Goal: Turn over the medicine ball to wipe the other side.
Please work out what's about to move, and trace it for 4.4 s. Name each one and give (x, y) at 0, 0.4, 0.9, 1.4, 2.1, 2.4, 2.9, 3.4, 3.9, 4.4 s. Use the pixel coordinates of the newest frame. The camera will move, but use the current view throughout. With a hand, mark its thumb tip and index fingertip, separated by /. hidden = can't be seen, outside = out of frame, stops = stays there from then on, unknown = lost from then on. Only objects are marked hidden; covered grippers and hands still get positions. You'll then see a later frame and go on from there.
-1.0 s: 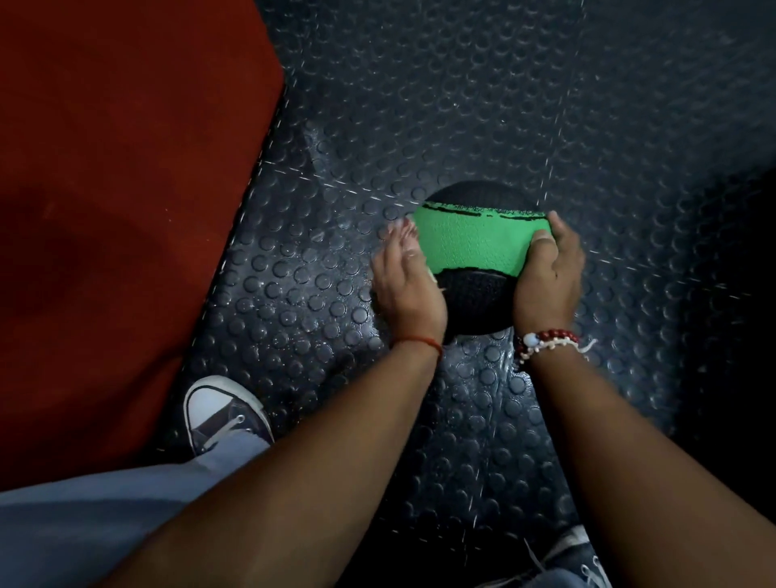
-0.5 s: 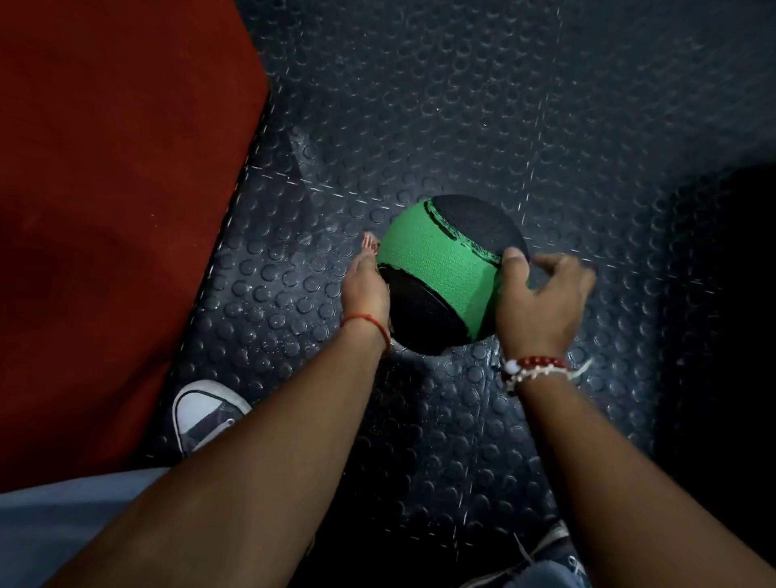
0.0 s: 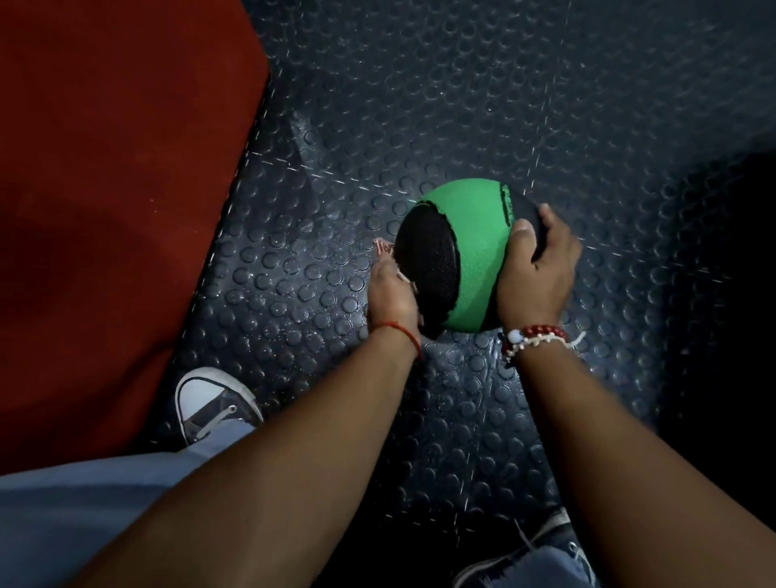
green and black medicine ball: (470, 255) (481, 248) (481, 243) (488, 248) (481, 252) (489, 246) (493, 252) (505, 242) stops
white patterned cloth: (390, 269) (397, 250) (405, 203) (418, 214) (396, 229) (424, 318) (418, 334) (425, 366) (605, 335) (614, 298)
left hand: (390, 248)/(409, 259) (399, 231)/(415, 242) (398, 203)/(406, 200) (416, 226)/(413, 203) (399, 226)/(413, 232) (408, 263)/(433, 273) (405, 281)/(411, 309) (417, 318)/(417, 330) (617, 309)/(599, 312) (591, 276)/(600, 267)
right hand: (523, 222)/(541, 206) (548, 220)/(561, 211) (529, 211)/(547, 210) (545, 227)/(560, 221) (547, 231)/(561, 225) (552, 223)/(564, 219) (559, 227)/(574, 219) (588, 261)/(598, 252) (611, 350)/(623, 354) (635, 305)/(638, 322)

